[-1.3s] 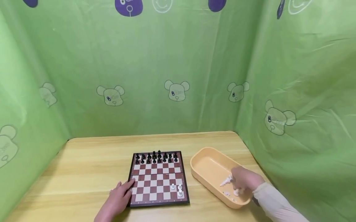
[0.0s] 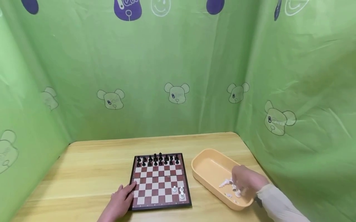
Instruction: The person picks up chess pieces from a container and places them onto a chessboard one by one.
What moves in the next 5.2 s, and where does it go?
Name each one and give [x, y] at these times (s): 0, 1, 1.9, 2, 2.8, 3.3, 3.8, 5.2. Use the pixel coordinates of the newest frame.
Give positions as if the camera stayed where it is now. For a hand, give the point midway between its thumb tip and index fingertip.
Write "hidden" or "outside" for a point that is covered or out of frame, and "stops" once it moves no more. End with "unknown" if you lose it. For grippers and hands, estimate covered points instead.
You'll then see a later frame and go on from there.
white chess pawn: hidden hidden [232, 168] [230, 168] [215, 158] [210, 150] [209, 149] [198, 149]
right hand: [245, 183] [243, 178] [237, 172] [235, 170] [221, 158] [216, 151] [215, 149] [204, 148]

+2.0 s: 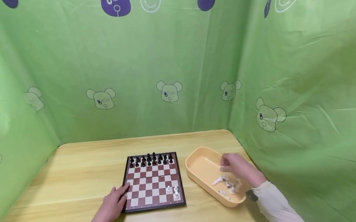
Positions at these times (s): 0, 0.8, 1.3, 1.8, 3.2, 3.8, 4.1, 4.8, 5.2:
white chess pawn: [224, 166] [209, 156] [204, 149] [202, 147] [192, 148] [191, 149] [191, 149] [184, 152] [172, 161]
right hand: [228, 167] [215, 156] [210, 149] [208, 147] [198, 147] [198, 148] [197, 148] [190, 151] [178, 160]

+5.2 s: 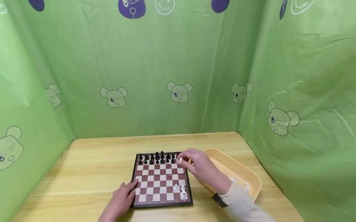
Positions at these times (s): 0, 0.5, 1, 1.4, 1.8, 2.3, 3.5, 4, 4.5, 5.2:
white chess pawn: [180, 160] [170, 176] [169, 185] [169, 188] stops
right hand: [187, 160] [178, 176] [176, 184] [175, 187] [175, 188] [191, 171] [242, 181] unknown

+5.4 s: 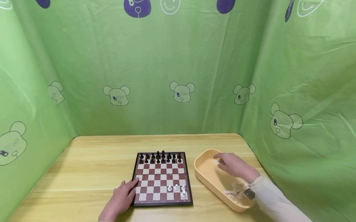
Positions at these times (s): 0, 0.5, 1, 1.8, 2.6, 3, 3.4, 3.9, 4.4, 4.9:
white chess rook: [216, 161] [205, 155] [198, 152] [174, 155] [152, 169] [145, 178] [141, 187] [137, 193] [135, 195] [135, 195]
right hand: [224, 161] [213, 156] [203, 152] [180, 155] [159, 169] [153, 179] [149, 188] [145, 193] stops

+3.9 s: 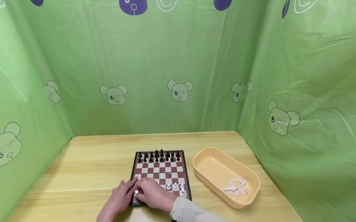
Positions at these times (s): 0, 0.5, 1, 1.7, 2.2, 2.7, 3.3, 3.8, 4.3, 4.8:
right hand: [144, 192] [142, 193] [142, 193] [142, 194] [153, 184] [199, 176] [241, 177] [241, 183] [247, 189] [242, 187]

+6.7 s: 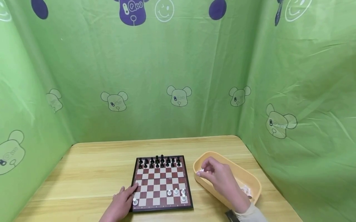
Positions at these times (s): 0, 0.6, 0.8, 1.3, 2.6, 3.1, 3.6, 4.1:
white chess bishop: [200, 171] [186, 171] [182, 171] [175, 172] [169, 191] [169, 196] stops
right hand: [208, 170] [194, 169] [191, 169] [183, 171] [177, 189] [177, 195] stops

